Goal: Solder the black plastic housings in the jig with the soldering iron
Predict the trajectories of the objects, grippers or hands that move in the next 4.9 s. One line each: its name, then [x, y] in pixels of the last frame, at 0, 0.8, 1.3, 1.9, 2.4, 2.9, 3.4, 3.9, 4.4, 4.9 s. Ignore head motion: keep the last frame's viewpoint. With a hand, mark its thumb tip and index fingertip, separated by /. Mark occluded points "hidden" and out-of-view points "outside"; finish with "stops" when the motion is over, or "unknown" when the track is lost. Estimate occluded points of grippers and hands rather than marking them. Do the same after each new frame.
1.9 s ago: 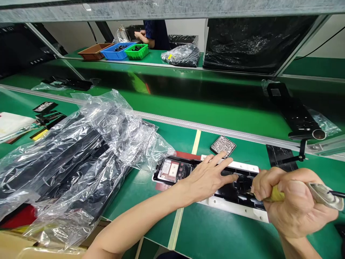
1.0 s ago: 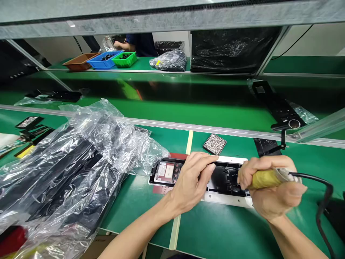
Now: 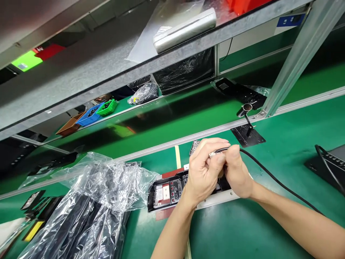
left hand: [225, 155]/[231, 148] [223, 152]/[230, 154] [223, 151]/[230, 155] [224, 152]/[230, 154] [223, 153]/[229, 155] [224, 154]/[229, 155] [222, 155]/[229, 156] [222, 155]/[229, 156] [221, 156]/[229, 155] [223, 156]/[232, 157]
right hand: [230, 146]/[219, 174] [214, 147]/[216, 167] [215, 148]/[216, 166] [219, 147]/[219, 171] [221, 146]/[219, 171] [221, 148]/[218, 172] [219, 149]/[218, 173] [219, 150]/[218, 173] [219, 149]/[218, 172] [221, 150]/[218, 171]

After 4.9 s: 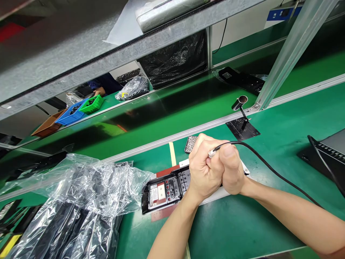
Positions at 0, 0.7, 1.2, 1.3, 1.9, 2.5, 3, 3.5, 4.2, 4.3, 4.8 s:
yellow-handled corded soldering iron: [212, 159] [212, 159] [212, 159] [211, 159] [212, 159] [212, 159] [213, 160] [213, 161] [221, 160] stops
left hand: [223, 151]/[231, 151] [223, 151]/[231, 150] [223, 151]/[231, 150] [223, 152]/[232, 150] [224, 152]/[232, 150] [225, 152]/[233, 151] [226, 153]/[233, 150] [225, 154]/[234, 150] [231, 156]/[240, 140] [221, 156]/[228, 128] [177, 167]/[175, 159]
right hand: [221, 145]/[216, 168] [221, 144]/[218, 169] [221, 145]/[219, 168] [221, 145]/[219, 168] [222, 147]/[218, 170] [222, 147]/[217, 169] [223, 147]/[222, 170] [223, 149]/[222, 169] [232, 147]/[224, 166] [230, 145]/[225, 166] [225, 139]/[230, 165]

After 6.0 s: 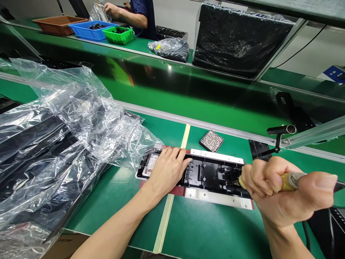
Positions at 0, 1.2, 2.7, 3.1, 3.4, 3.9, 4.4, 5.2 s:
yellow-handled corded soldering iron: [264, 181] [263, 182] [265, 183] [265, 183] [263, 183] [264, 184] [265, 185] [273, 167]
left hand: [190, 159]/[186, 153] [189, 165]/[193, 165] stops
right hand: [329, 176]/[277, 190] [323, 173]/[279, 190] [321, 174]/[281, 193] [314, 170]/[279, 193] [318, 174]/[278, 193] [317, 174]/[278, 193] [318, 184]/[285, 203] [341, 142]/[293, 171]

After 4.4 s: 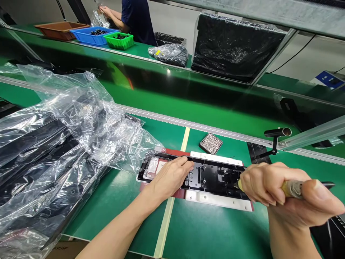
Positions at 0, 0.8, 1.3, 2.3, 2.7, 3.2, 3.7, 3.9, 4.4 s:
yellow-handled corded soldering iron: [263, 186] [270, 168] [263, 164] [263, 162] [258, 164] [252, 163] [254, 162] [254, 162] [258, 162]
right hand: [312, 183]/[283, 203] [331, 145]/[289, 172] [303, 140]/[277, 168] [287, 141]/[258, 165] [273, 138]/[253, 164] [272, 140]/[251, 162] [291, 139]/[262, 159] [295, 139]/[263, 157] [300, 139]/[280, 132]

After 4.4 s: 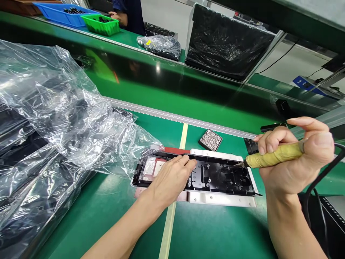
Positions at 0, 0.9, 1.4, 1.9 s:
right hand: [318, 131]/[293, 125] [300, 131]/[279, 132] [287, 135]/[262, 143] [283, 135]/[252, 143]

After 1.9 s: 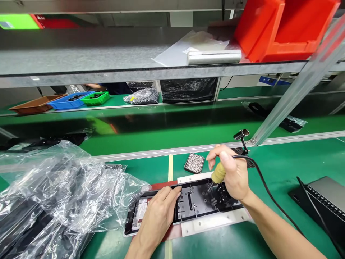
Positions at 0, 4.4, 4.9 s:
yellow-handled corded soldering iron: [220, 172] [215, 168] [215, 168]
left hand: [175, 194]/[181, 187] [212, 147]/[209, 165] [213, 151]/[210, 167]
right hand: [220, 151]/[207, 162] [196, 160]/[192, 166] [196, 158]/[192, 165]

